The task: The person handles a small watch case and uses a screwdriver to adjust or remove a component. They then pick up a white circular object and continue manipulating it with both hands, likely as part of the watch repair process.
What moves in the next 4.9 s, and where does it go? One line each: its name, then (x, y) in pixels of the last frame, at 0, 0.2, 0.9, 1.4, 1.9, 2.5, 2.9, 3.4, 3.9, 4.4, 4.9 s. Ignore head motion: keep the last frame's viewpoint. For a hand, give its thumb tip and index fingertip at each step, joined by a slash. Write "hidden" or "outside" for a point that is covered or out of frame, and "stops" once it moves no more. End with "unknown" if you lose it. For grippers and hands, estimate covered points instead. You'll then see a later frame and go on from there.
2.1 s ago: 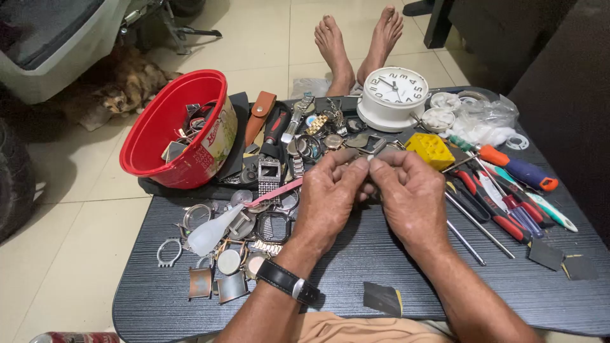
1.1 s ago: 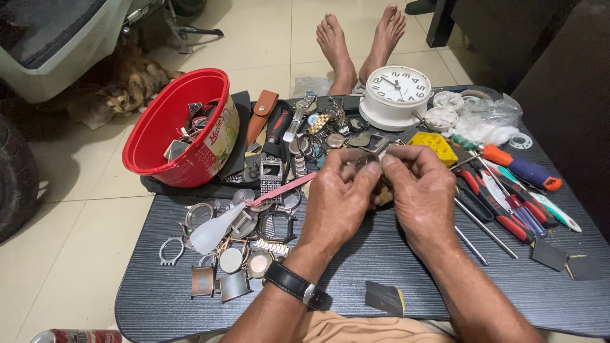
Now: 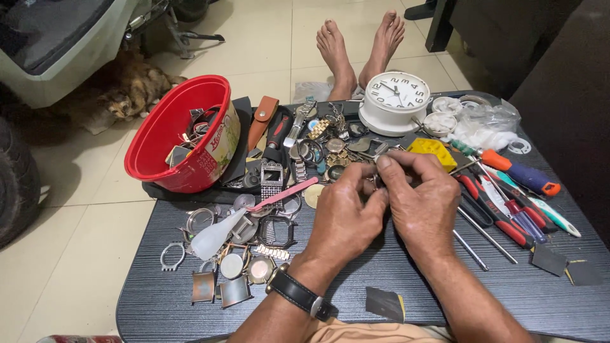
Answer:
rose-gold round watch case: (374, 175) (372, 175) (367, 173) (367, 167) (369, 173) (373, 167) (374, 170) (371, 166) stops
yellow plastic watch band holder: (433, 153) (433, 153) (433, 153) (433, 153) (433, 153) (433, 153) (433, 153) (433, 153) (433, 153) (432, 157) (457, 134)
long thin metal rod tool: (469, 249) (469, 249) (469, 249) (469, 249) (469, 249) (469, 249) (469, 249) (469, 249) (427, 201) (429, 231) (429, 231)
left hand: (383, 197)/(381, 176) (374, 187)/(376, 173) (372, 190)/(373, 168) (365, 181)/(363, 162) (370, 188)/(368, 165) (372, 184)/(367, 159) (375, 186)/(372, 163) (370, 181)/(366, 159) (364, 178)/(360, 151) (368, 179)/(363, 149) (369, 180)/(363, 156)
right hand: (382, 163)/(386, 155) (370, 171)/(372, 164) (373, 172)/(372, 168) (370, 173)/(368, 169) (374, 170)/(377, 167) (444, 131)/(450, 132) (467, 88)/(468, 89) (466, 90)/(468, 93) (438, 217)/(449, 220) (433, 173)/(461, 155) (483, 128)/(505, 123)

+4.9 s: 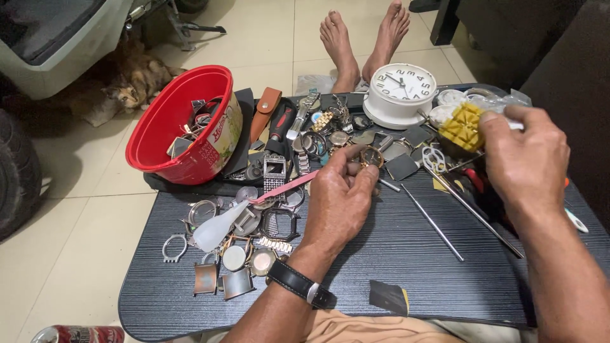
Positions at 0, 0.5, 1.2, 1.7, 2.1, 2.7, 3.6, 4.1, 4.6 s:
rose-gold round watch case: (372, 158) (378, 159) (390, 161) (342, 99) (340, 100) (340, 99) (335, 99) stops
yellow plastic watch band holder: (464, 127) (478, 126) stops
pale gold watch dial: (316, 189) (316, 189) (316, 189) (316, 189) (316, 189) (316, 189) (322, 188) (325, 188) (333, 193)
long thin metal rod tool: (433, 222) (433, 222) (433, 222) hidden hidden hidden (417, 192) stops
left hand: (372, 173)/(367, 149) (377, 175)/(373, 149) (387, 180)/(371, 154) (325, 108)/(332, 101) (326, 100)/(333, 99) (318, 105)/(326, 100) (324, 189)/(315, 187) (328, 203)/(307, 189) (333, 194)/(314, 192)
right hand: (491, 121)/(513, 116) (485, 130)/(516, 114) (398, 164)/(401, 153) (404, 178)/(407, 172) (398, 178)/(397, 173) (404, 177)/(402, 171) (414, 208)/(431, 207) (424, 210)/(439, 205) (425, 205)/(435, 204)

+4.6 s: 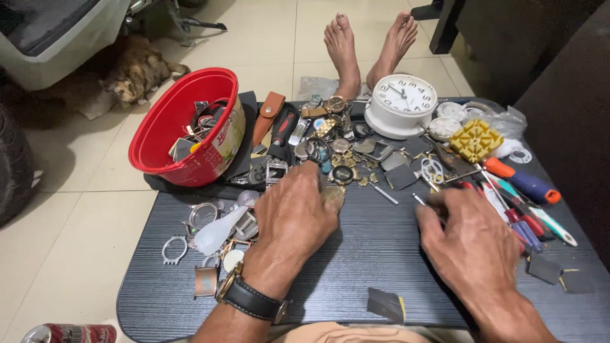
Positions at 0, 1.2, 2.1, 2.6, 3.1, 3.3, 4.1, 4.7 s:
pale gold watch dial: (333, 197) (359, 187) (328, 194) stops
white round watch dial: (248, 199) (248, 199) hidden hidden (362, 196) (363, 198) (370, 195) (370, 196)
small silver precision screwdriver: (385, 194) (377, 187) (368, 188) (371, 196) (378, 209) (380, 213) hidden hidden
long thin metal rod tool: (420, 201) (485, 245) stops
left hand: (332, 197)/(313, 195) (355, 188)/(359, 187) (242, 202)/(238, 205) (228, 159)/(224, 170) (362, 202)/(353, 179) (364, 198)/(362, 188) (366, 201)/(372, 185) (367, 201)/(372, 183)
right hand: (424, 210)/(433, 208) (381, 196)/(379, 194) (377, 199)/(377, 194) (371, 203)/(371, 195) (389, 196)/(381, 200) (385, 209)/(383, 213) (391, 208)/(389, 212) (394, 205)/(390, 209)

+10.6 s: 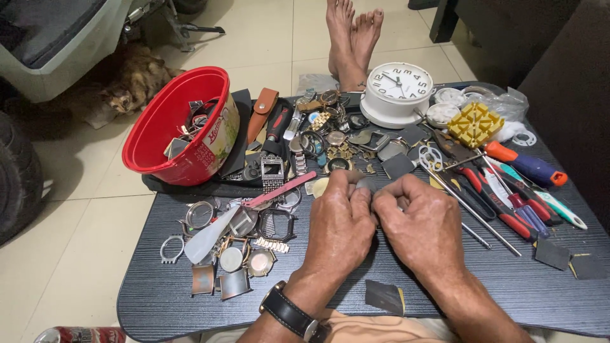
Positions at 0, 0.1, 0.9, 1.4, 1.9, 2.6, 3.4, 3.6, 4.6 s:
right hand: (383, 202)/(377, 204) (383, 200)/(379, 202) (380, 200)/(379, 202) (381, 199)/(379, 199) (383, 200)/(384, 207) (386, 200)/(385, 208) (382, 202)/(380, 203) (381, 203)/(381, 205) (383, 205)/(386, 213)

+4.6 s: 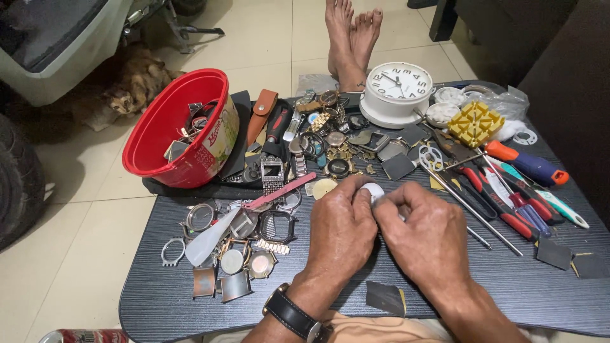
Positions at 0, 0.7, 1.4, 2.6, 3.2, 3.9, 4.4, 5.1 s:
left hand: (364, 195)/(372, 183) (366, 196)/(372, 182) (363, 195)/(371, 179) (366, 199)/(363, 166) (369, 200)/(373, 188) stops

